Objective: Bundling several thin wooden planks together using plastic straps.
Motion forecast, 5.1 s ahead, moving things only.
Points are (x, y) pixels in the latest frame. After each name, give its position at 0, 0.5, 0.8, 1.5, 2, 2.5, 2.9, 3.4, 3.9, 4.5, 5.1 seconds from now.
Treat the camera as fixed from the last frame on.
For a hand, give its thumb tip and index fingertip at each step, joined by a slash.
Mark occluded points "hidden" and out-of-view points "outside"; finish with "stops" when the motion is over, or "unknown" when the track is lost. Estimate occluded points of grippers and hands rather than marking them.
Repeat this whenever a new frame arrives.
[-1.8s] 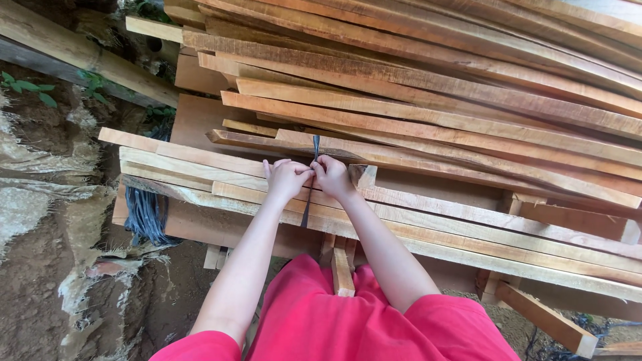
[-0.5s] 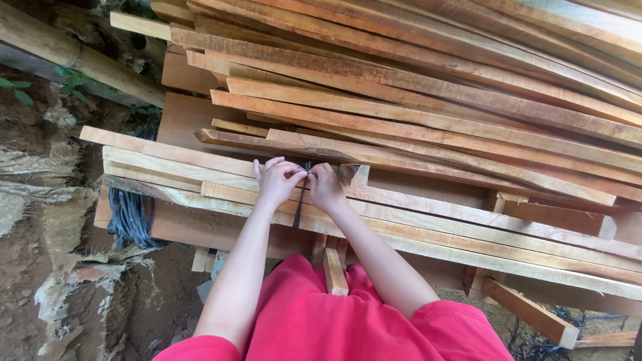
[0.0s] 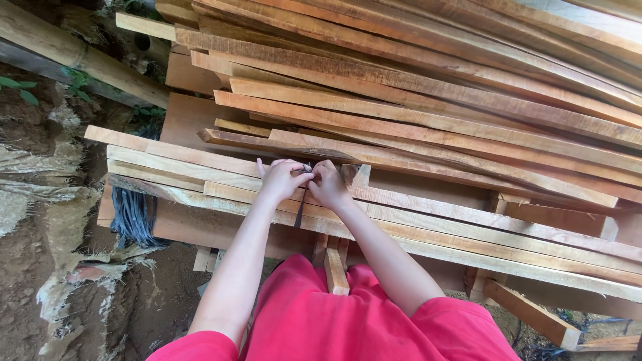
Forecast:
bundle of thin wooden planks: (405, 221) (405, 221) (405, 221) (405, 221) (405, 221) (405, 221) (405, 221) (405, 221) (404, 222) (390, 225) (372, 217)
left hand: (312, 179)/(309, 173) (314, 168)/(307, 170) (320, 162)/(305, 169) (316, 156)/(304, 170) (310, 149)/(301, 160) (306, 165)/(305, 163) (306, 158)/(302, 160) (310, 154)/(305, 155) (312, 229)/(298, 203) (301, 231)/(288, 206) (156, 233)/(154, 233)
right hand: (309, 181)/(314, 180) (309, 180)/(315, 177) (310, 179)/(314, 176) (315, 175)/(319, 177) (312, 187)/(319, 188) (307, 184)/(318, 185) (309, 180)/(317, 186) (309, 184)/(318, 189) (305, 192)/(305, 172) (297, 190)/(300, 167) (260, 178)/(278, 166)

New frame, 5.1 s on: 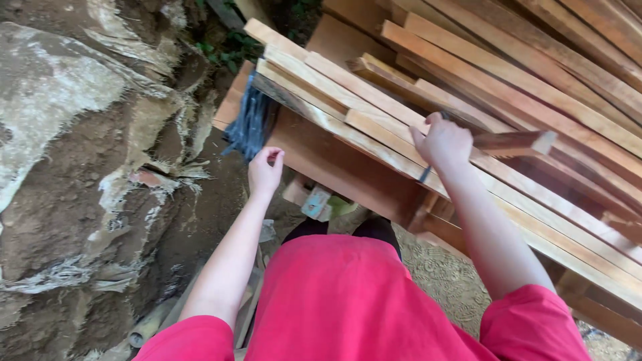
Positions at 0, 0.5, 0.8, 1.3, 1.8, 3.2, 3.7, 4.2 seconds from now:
bundle of thin wooden planks: (497, 205) (491, 209) (491, 209) (491, 209) (491, 209) (482, 219) stops
black plastic strap: hidden hidden hidden (312, 125) (469, 212) (595, 242) (599, 242) (604, 246)
left hand: (283, 155)/(282, 153) (245, 120)/(237, 115) (243, 120)/(240, 118) (283, 127)/(284, 127) (397, 155)/(395, 152) (542, 273)/(565, 232) (545, 271)/(571, 233) (547, 274)/(572, 235)
right hand: (413, 130)/(430, 125) (250, 143)/(255, 137) (254, 131)/(259, 128) (312, 89)/(308, 87) (496, 172)/(487, 162) (593, 244)/(595, 241) (594, 244)/(598, 240) (598, 245)/(605, 241)

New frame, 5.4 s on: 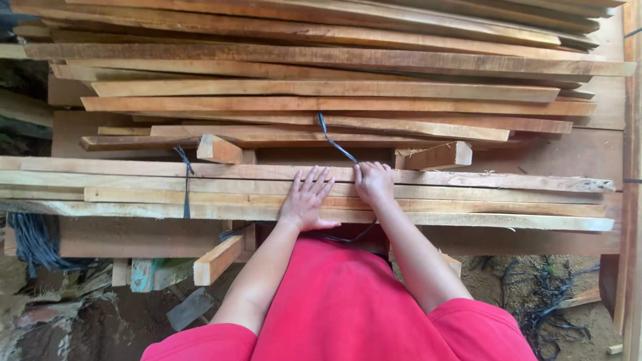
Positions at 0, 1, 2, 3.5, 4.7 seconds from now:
black plastic strap: (358, 166) (334, 248) (360, 160) (363, 207) (364, 169)
left hand: (337, 225)/(333, 178) (337, 229)/(332, 180) (359, 165)/(346, 169) (359, 167)/(363, 167) (366, 160)/(366, 164)
right hand: (356, 166)/(357, 170) (350, 254)/(348, 258) (356, 216)/(353, 212) (370, 181)/(363, 190) (357, 184)/(364, 179)

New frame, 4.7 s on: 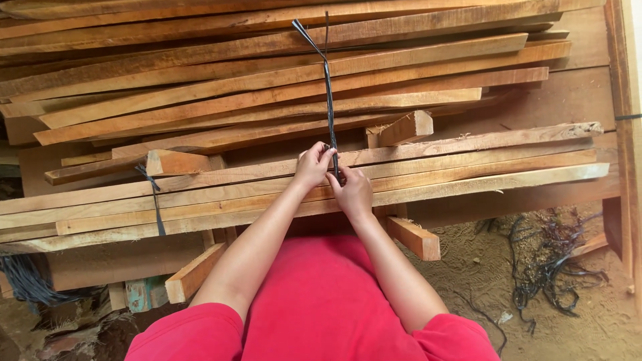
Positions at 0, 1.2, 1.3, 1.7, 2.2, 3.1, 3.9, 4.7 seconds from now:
black plastic strap: (335, 160) (338, 154) (340, 154) (314, 134) (324, 135) (326, 144) (329, 157) (322, 147)
left hand: (335, 151)/(336, 155) (315, 118)/(320, 121) (313, 109)/(319, 112) (337, 138)/(337, 139) (327, 131)/(318, 141) (326, 145)/(327, 144) (329, 142)/(327, 145) (326, 136)/(325, 141)
right hand: (329, 177)/(337, 170) (338, 163)/(337, 149) (341, 167)/(338, 155) (326, 161)/(323, 150) (332, 142)/(328, 152) (329, 154)/(331, 141) (335, 161)/(329, 163) (328, 150)/(324, 145)

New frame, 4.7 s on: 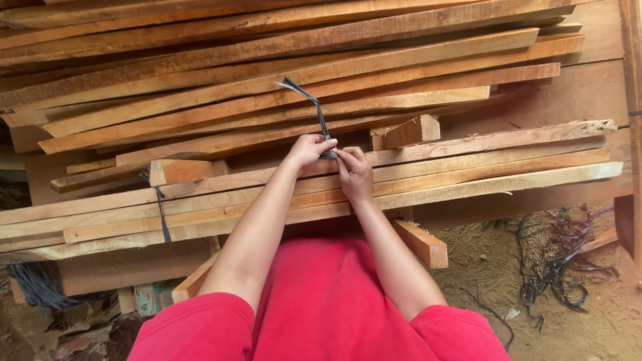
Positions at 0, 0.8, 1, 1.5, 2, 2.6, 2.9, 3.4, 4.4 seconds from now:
black plastic strap: (330, 153) (336, 167) (337, 165) (333, 171) (331, 170) (336, 168) (337, 166) (340, 148) (338, 163)
left hand: (334, 142)/(333, 146) (338, 134)/(335, 147) (340, 147)/(335, 159) (340, 142)/(331, 154) (337, 142)/(329, 156) (336, 143)/(336, 157) (336, 145)/(340, 156) (343, 153)/(335, 154) (342, 139)/(343, 154)
right hand: (336, 158)/(332, 152) (334, 180)/(335, 182) (334, 179)/(335, 181) (336, 180)/(337, 181) (334, 178)/(335, 179) (335, 178)/(335, 182) (336, 180)/(335, 183) (344, 136)/(335, 148) (333, 183)/(332, 183)

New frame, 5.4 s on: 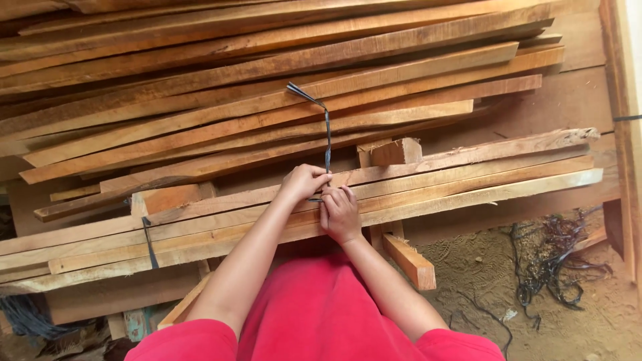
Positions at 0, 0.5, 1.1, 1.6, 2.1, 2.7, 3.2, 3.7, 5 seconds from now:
left hand: (330, 178)/(331, 176) (325, 170)/(326, 173) (325, 161)/(332, 170) (328, 166)/(327, 166) (325, 158)/(331, 166) (333, 181)/(332, 175) (327, 172)/(328, 175) (331, 170)/(334, 177) (328, 160)/(334, 169)
right hand: (321, 201)/(321, 200) (322, 201)/(322, 201) (322, 202)/(321, 201) (336, 153)/(329, 166) (325, 199)/(323, 201) (324, 199)/(322, 202) (340, 179)/(329, 185) (338, 169)/(329, 180) (332, 159)/(324, 167)

